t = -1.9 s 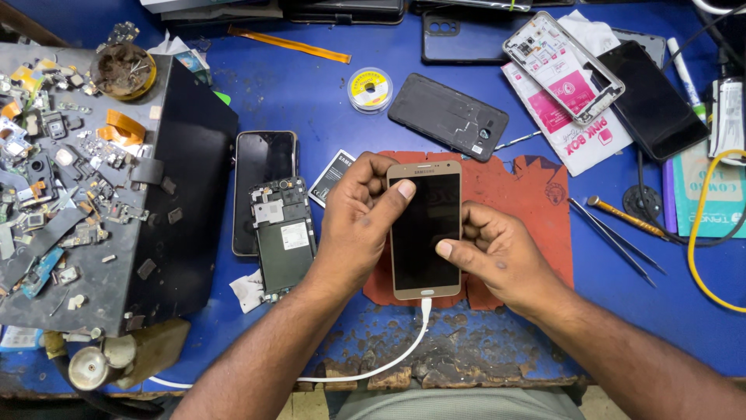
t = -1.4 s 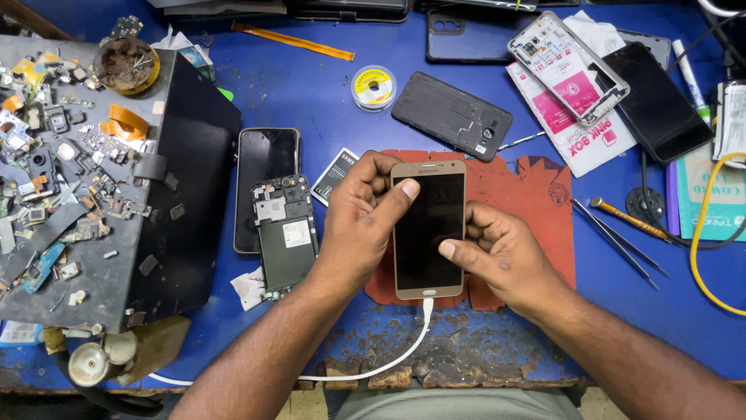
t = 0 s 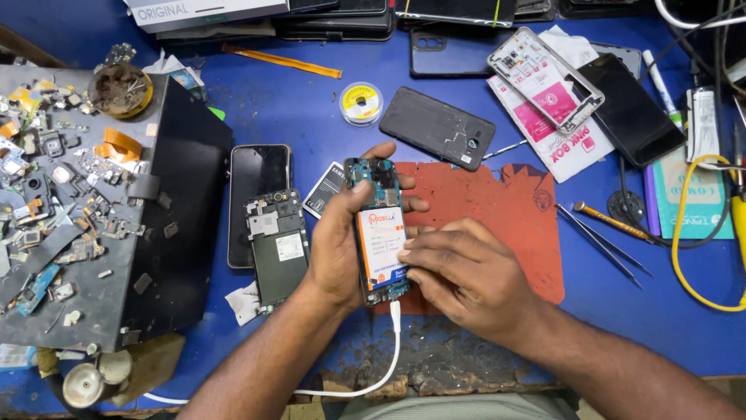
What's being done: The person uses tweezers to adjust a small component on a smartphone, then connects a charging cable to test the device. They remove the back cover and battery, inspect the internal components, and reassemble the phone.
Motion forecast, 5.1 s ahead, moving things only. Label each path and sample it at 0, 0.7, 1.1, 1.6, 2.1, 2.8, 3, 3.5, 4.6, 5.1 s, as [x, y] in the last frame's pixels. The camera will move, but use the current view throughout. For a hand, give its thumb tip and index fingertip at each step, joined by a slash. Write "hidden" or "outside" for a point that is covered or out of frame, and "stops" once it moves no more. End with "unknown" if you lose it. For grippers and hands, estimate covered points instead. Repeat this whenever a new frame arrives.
gold Samsung smartphone: [378, 230] [380, 235] [376, 238] [385, 244] [405, 269] [408, 268] [382, 239] [370, 237] stops
white and orange phone battery: [384, 246] [383, 255] [381, 260] [390, 266] [404, 291] [406, 290] [386, 262] [377, 256] [371, 254] [387, 255]
white charging cable: [382, 380] [379, 382] [382, 380] [384, 383] [383, 402] [383, 401] [383, 381] [378, 371] [375, 379] [375, 379]
left hand: [362, 183]/[389, 147] [384, 187]/[397, 174] [395, 201]/[393, 185] [405, 219]/[405, 184] [432, 248]/[422, 189] [428, 238]/[429, 200] [394, 205]/[395, 172] [369, 181]/[382, 169] [357, 172]/[368, 166] [364, 176]/[375, 170]
right hand: [413, 276]/[405, 253] [415, 276]/[409, 256] [418, 277]/[414, 257] [431, 263]/[444, 250] [449, 218]/[436, 210] [445, 219]/[437, 211] [431, 243]/[421, 203] [414, 271]/[409, 226] [403, 287]/[407, 285] [420, 276]/[411, 258]

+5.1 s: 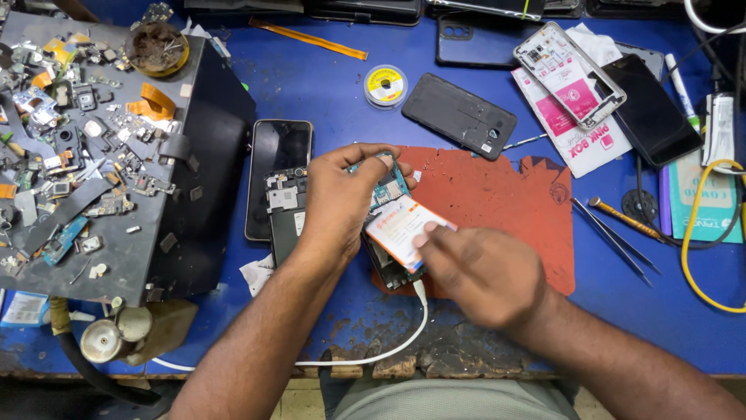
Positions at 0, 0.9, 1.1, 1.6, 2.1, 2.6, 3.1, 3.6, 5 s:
gold Samsung smartphone: [386, 222] [387, 213] [388, 213] [388, 212] [389, 212] [390, 212] [389, 217] [388, 215] [414, 192]
white charging cable: [393, 352] [394, 343] [393, 344] [393, 344] [393, 344] [393, 344] [393, 344] [393, 344] [387, 325]
left hand: [387, 156]/[398, 151] [378, 151]/[389, 142] [379, 151]/[390, 142] [379, 153]/[390, 143] [379, 152]/[391, 142] [384, 150]/[395, 140] [387, 153]/[400, 145] [385, 151]/[397, 146] [363, 131]/[394, 113]
right hand: [439, 255]/[434, 236] [625, 400]/[602, 419] [626, 402]/outside [636, 416]/outside [622, 415]/outside [427, 276]/[407, 253] [419, 283]/[397, 254] [411, 281]/[390, 252] [426, 243]/[441, 214]

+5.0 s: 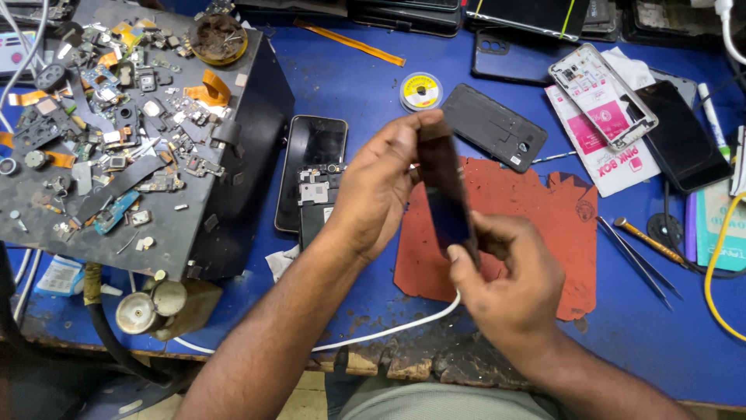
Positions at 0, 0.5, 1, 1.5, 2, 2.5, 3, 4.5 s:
gold Samsung smartphone: [448, 196] [456, 213] [472, 219] [469, 227] [466, 229] [465, 232] [457, 232] [466, 250]
white charging cable: [408, 325] [402, 346] [424, 346] [419, 353] [419, 358] [420, 360] [416, 366] [429, 378]
left hand: [404, 133]/[433, 118] [448, 159]/[446, 128] [461, 163]/[459, 159] [463, 187]/[454, 176] [463, 202]/[452, 181] [468, 207]/[453, 184] [460, 201]/[445, 180] [470, 207]/[460, 183]
right hand: [454, 248]/[472, 220] [468, 233]/[468, 212] [484, 226]/[490, 204] [481, 233]/[486, 211] [478, 237]/[482, 215] [478, 238]/[479, 217] [480, 240]/[478, 217] [503, 242]/[504, 243]

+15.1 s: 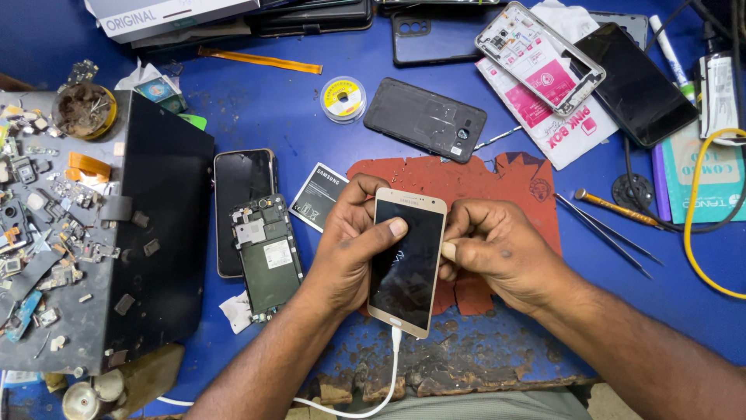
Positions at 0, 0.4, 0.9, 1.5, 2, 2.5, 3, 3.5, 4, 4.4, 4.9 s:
gold Samsung smartphone: [407, 261] [407, 263] [407, 261] [407, 260] [391, 228] [392, 221] [400, 215] [394, 226] [383, 252] stops
white charging cable: [381, 405] [381, 405] [381, 405] [381, 405] [375, 388] [379, 384] [375, 375] [382, 383] [384, 392] [384, 390] [378, 389]
left hand: [400, 222]/[389, 197] [399, 222]/[389, 197] [401, 222]/[390, 194] [399, 220]/[388, 194] [377, 193]/[357, 175] [380, 186]/[365, 162] [396, 266]/[390, 244] [397, 274]/[394, 261] [336, 216]/[334, 212] [342, 217]/[339, 215] [326, 220]/[329, 211]
right hand: [447, 247]/[456, 248] [447, 248]/[455, 249] [448, 245]/[454, 247] [447, 243]/[453, 244] [417, 262]/[405, 229] [414, 260]/[408, 238] [416, 258]/[409, 234] [414, 266]/[406, 242] [411, 286]/[408, 265] [413, 286]/[411, 265] [408, 290]/[414, 270]

